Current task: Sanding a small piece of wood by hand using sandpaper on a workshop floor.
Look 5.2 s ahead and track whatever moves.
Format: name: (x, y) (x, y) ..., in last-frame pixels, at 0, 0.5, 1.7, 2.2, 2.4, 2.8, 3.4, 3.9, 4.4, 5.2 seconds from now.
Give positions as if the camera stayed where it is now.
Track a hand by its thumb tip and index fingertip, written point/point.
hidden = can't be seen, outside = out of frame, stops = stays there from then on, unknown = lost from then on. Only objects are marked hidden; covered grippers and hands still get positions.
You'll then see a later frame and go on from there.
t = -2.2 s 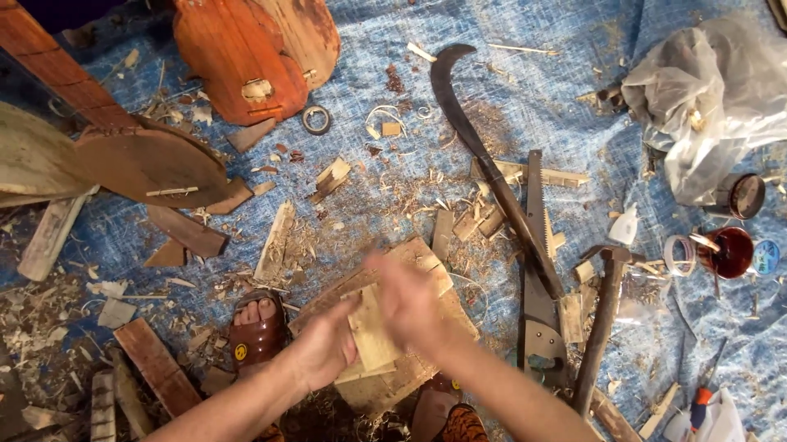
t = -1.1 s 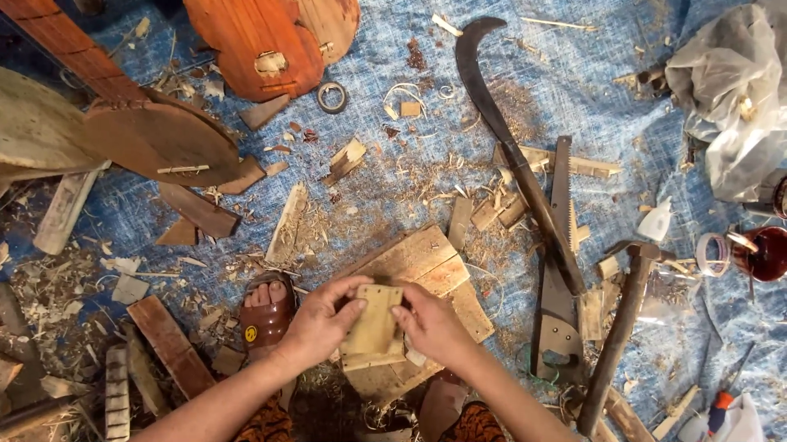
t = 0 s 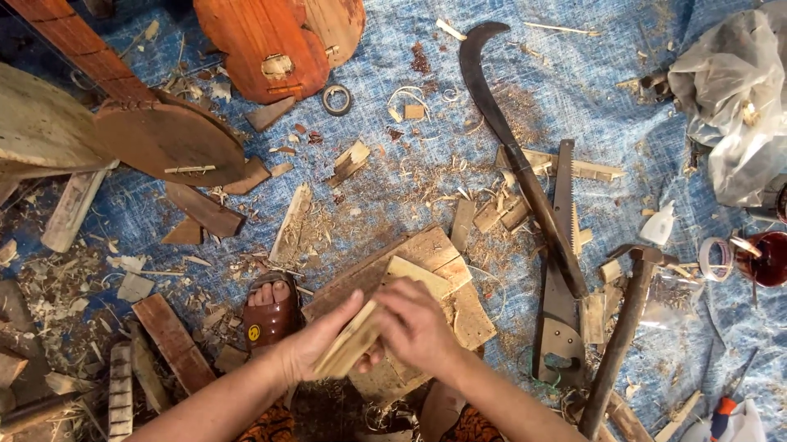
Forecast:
small pale wooden block: (349, 339) (349, 300) (360, 293) (377, 316) (382, 289) (391, 299) (380, 327) (380, 305) (380, 302) (365, 292)
flat wooden slat: (416, 277) (397, 283) (392, 310) stops
small piece of sandpaper: (397, 331) (414, 347) stops
long curved billhook knife: (516, 157) (516, 157) (516, 157) (516, 157) (516, 157) (516, 157) (516, 157) (516, 157) (521, 164) (561, 261)
left hand: (359, 298)/(389, 332) (355, 296)/(350, 275) (350, 281)/(326, 272) (366, 303)/(366, 286) (364, 305)/(366, 272) (375, 310)/(388, 287) (378, 331)/(383, 292) (367, 313)/(363, 296) (372, 322)/(389, 270) (378, 312)/(382, 264)
right hand: (378, 311)/(370, 302) (408, 295)/(414, 253) (373, 331)/(379, 324) (408, 300)/(406, 304) (410, 296)/(408, 269) (411, 298)/(398, 276) (398, 337)/(390, 329) (409, 312)/(409, 274) (528, 243)/(532, 213) (501, 341)/(497, 310)

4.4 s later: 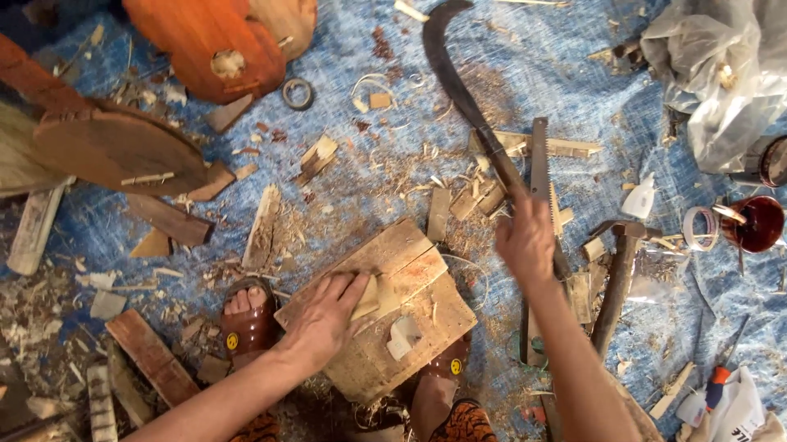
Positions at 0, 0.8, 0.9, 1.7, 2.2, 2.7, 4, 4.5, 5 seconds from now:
small pale wooden block: (364, 297) (344, 288) (345, 290) (355, 319) (364, 275) (418, 273) (413, 279) (416, 266) (420, 271)
long curved billhook knife: (489, 140) (522, 236) (527, 251) (378, 303) (504, 288) (477, 326) (441, 343) (444, 339) (461, 311)
left hand: (358, 318)/(369, 263) (357, 308)/(359, 259) (362, 309)/(359, 259) (365, 350)/(353, 317) (385, 297)/(367, 252) (405, 276)/(412, 263) (395, 284)/(415, 262) (414, 279)/(432, 247) (414, 274)/(425, 263)
right hand: (511, 220)/(511, 189) (483, 324)/(477, 293) (469, 327)/(470, 282) (385, 331)/(385, 339) (476, 325)/(474, 282) (455, 394)/(466, 355) (431, 427)/(444, 393) (433, 421)/(446, 387) (444, 371)/(451, 338)

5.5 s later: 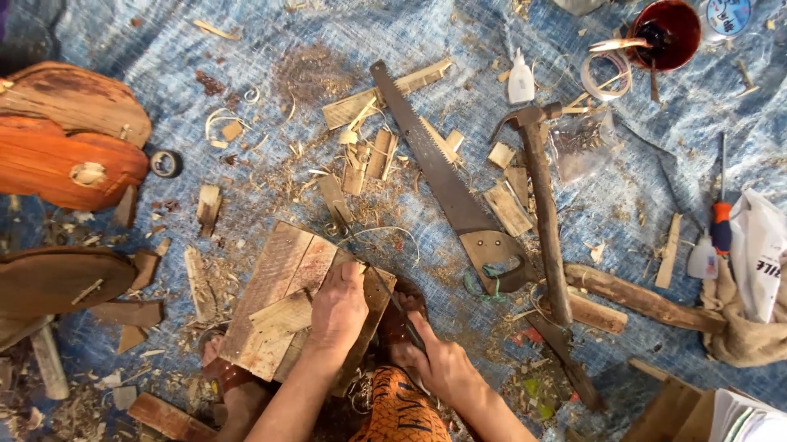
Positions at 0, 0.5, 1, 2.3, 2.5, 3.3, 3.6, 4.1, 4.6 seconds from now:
long curved billhook knife: (391, 298) (387, 292) (399, 301) (387, 303) (388, 311) (380, 290) (381, 293) (377, 289) (385, 301)
right hand: (413, 352)/(420, 315) (407, 339)/(413, 301) (428, 367)/(432, 325) (417, 364)/(420, 327) (424, 379)/(425, 341) (409, 352)/(413, 317) (412, 354)/(416, 319) (402, 341)/(407, 308) (417, 358)/(420, 322)

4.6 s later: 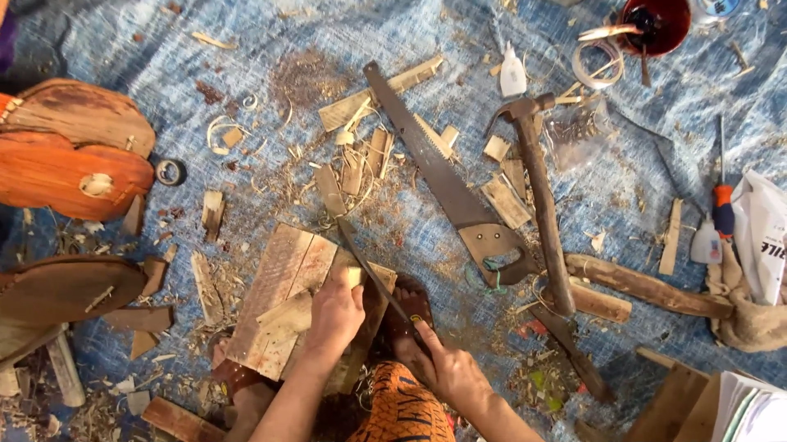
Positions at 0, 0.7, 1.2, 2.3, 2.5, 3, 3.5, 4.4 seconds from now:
long curved billhook knife: (389, 298) (404, 293) (404, 315) (391, 309) (382, 287) (383, 296) (388, 305) (390, 305)
left hand: (353, 288)/(347, 264) (359, 289)/(355, 264) (352, 293)/(355, 283) (342, 275)/(343, 270) (344, 279)/(346, 269) (343, 278)/(347, 269) (349, 274)/(349, 271) (344, 278)/(347, 273)
right hand: (422, 354)/(425, 319) (437, 364)/(441, 323) (449, 386)/(446, 347) (431, 373)/(431, 340) (412, 343)/(416, 309) (416, 347)/(418, 318) (430, 368)/(430, 335) (430, 370)/(429, 335)

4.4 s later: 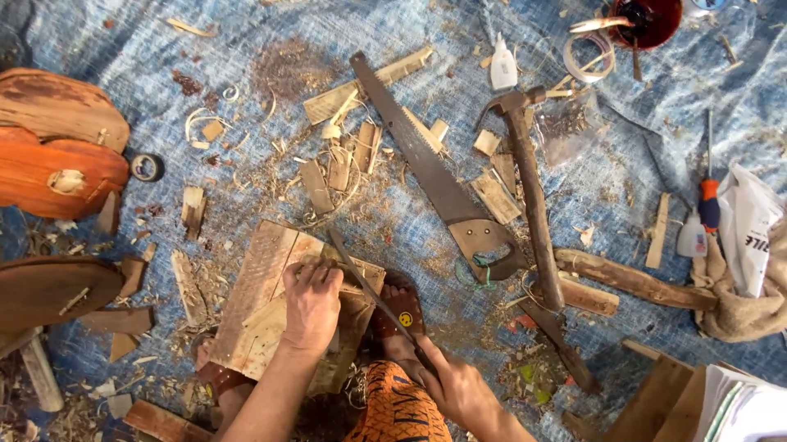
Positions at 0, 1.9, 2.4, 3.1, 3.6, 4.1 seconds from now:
small pale wooden block: (346, 284) (375, 244) (367, 255) (354, 275) (360, 275) (279, 283)
long curved billhook knife: (381, 304) hidden hidden (382, 277) (384, 272) (389, 272)
left hand: (334, 278)/(337, 274) (366, 237)/(365, 235) (364, 290)/(375, 266) (336, 293)/(344, 280) (352, 286)/(353, 283) (258, 269)/(280, 251)

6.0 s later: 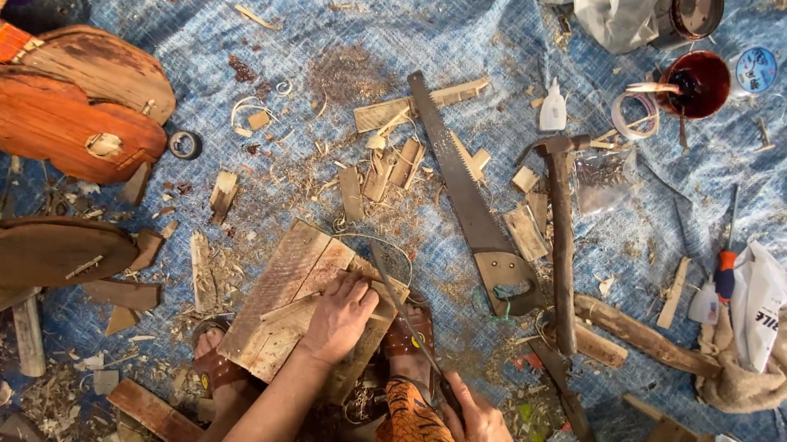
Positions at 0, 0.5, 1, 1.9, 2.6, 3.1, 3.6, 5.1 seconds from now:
small pale wooden block: (369, 296) (377, 301) (377, 301) (375, 297) (372, 287) (389, 305) (369, 301) (358, 280)
long curved billhook knife: (405, 317) (400, 303) (402, 314) (391, 285) (433, 289) (403, 274) (413, 300) (371, 312)
left hand: (371, 297)/(371, 291) (364, 291)/(369, 286) (365, 289)/(367, 288) (366, 290)/(367, 288) (373, 298)/(382, 276) (384, 318)/(378, 288) (356, 280)/(389, 278) (372, 272)/(365, 277)
right hand: (445, 407)/(452, 372) (432, 377)/(434, 342) (439, 391)/(443, 356) (417, 353)/(424, 319) (445, 367)/(453, 336) (433, 356)/(439, 320) (437, 383)/(446, 351) (407, 338)/(406, 323)

